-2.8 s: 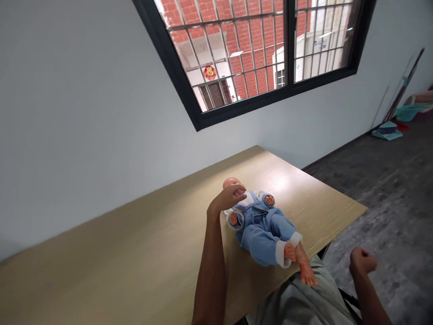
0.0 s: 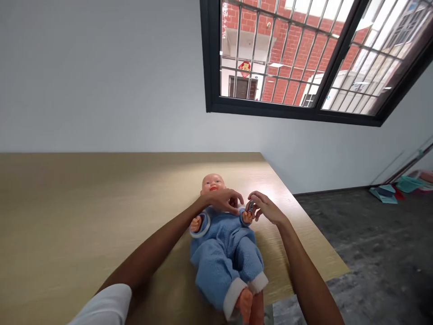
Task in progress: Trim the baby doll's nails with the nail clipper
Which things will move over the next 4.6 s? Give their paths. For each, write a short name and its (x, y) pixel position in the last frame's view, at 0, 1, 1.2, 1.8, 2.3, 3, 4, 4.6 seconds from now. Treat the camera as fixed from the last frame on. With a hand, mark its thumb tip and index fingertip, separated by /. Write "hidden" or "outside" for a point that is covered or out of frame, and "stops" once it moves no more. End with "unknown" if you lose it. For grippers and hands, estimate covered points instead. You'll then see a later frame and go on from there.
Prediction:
metal nail clipper: (252, 207) (251, 198) (251, 199) (249, 199) (254, 195) (253, 201) stops
left hand: (239, 215)/(244, 207) (250, 216)/(248, 218) (250, 217)/(247, 217) (248, 222)/(248, 220) (250, 206)/(245, 211) (251, 207)/(251, 211) (250, 199)/(244, 205) (250, 199)/(245, 205)
right hand: (249, 195)/(249, 200) (246, 203)/(247, 194) (247, 202)/(247, 198) (243, 205)/(244, 198) (251, 199)/(255, 189) (246, 205)/(250, 202) (246, 205)/(250, 195) (247, 206)/(252, 195)

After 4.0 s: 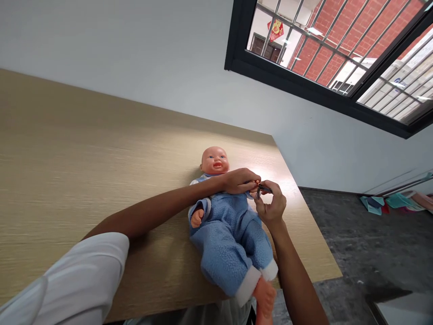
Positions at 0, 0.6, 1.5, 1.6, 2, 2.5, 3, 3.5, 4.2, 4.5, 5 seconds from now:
right hand: (256, 193)/(264, 182) (257, 194)/(266, 183) (252, 194)/(260, 183) (252, 194)/(259, 183) (254, 193)/(261, 183) (258, 193)/(259, 183) (259, 194)/(264, 184) (260, 196)/(266, 188) (263, 200)/(272, 191) (255, 199)/(266, 190) (253, 197)/(264, 189)

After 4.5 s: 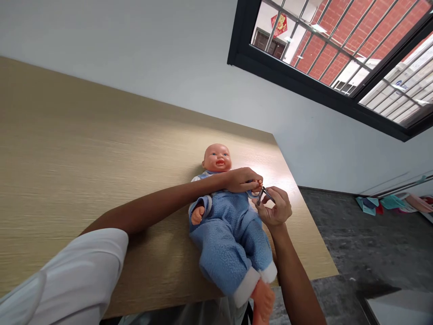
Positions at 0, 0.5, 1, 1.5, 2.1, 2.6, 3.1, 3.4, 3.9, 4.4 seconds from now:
right hand: (256, 198)/(267, 189) (254, 195)/(265, 188) (253, 194)/(264, 187) (257, 195)/(264, 189) (264, 194)/(269, 189) (259, 196)/(269, 186) stops

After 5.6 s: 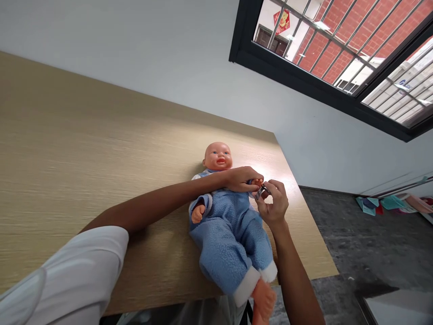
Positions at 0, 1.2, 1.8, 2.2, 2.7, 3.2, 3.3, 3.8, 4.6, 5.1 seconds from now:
metal nail clipper: (262, 190) (265, 192) (254, 194) (253, 194) (252, 194) (268, 191) (267, 192) (264, 191) (275, 185) (275, 184)
right hand: (257, 192)/(263, 184) (257, 195)/(266, 186) (251, 194)/(254, 186) (250, 193)/(249, 185) (250, 194)/(253, 187) (260, 191)/(270, 184) (259, 191)/(268, 184) (257, 191)/(263, 185) (262, 188)/(271, 179) (265, 186)/(273, 181)

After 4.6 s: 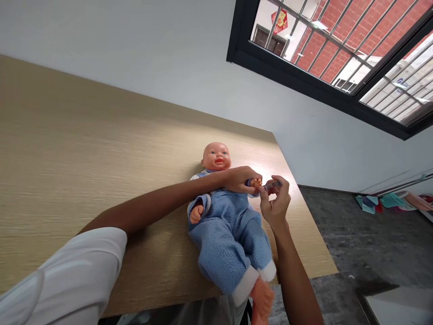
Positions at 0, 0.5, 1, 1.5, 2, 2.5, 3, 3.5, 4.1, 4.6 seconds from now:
left hand: (259, 192)/(253, 189) (259, 192)/(253, 190) (259, 193)/(253, 190) (261, 192)/(254, 190) (261, 192)/(254, 190) (261, 192)/(255, 190) (261, 192)/(255, 191) (258, 193)/(261, 187) (252, 203)/(255, 193) (254, 201)/(251, 192)
right hand: (260, 187)/(270, 178) (263, 185)/(271, 180) (269, 180)/(271, 180) (269, 180)/(271, 180) (272, 176)/(270, 181) (272, 175)/(269, 181) (266, 177)/(266, 183) (268, 177)/(267, 181) (265, 178)/(267, 182) (263, 178)/(267, 182)

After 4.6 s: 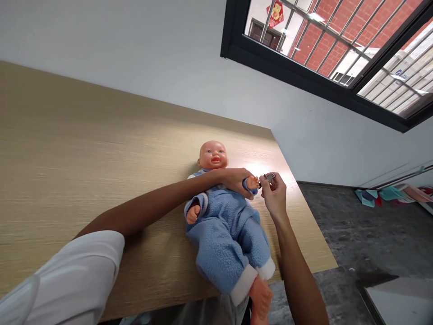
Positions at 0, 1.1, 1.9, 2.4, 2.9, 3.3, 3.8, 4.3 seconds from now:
right hand: (261, 176)/(265, 180) (265, 174)/(266, 179) (261, 176)/(263, 182) (266, 184)/(265, 183) (266, 183)/(264, 181) (266, 183)/(264, 181) (265, 180)/(264, 181) (264, 179)/(263, 181)

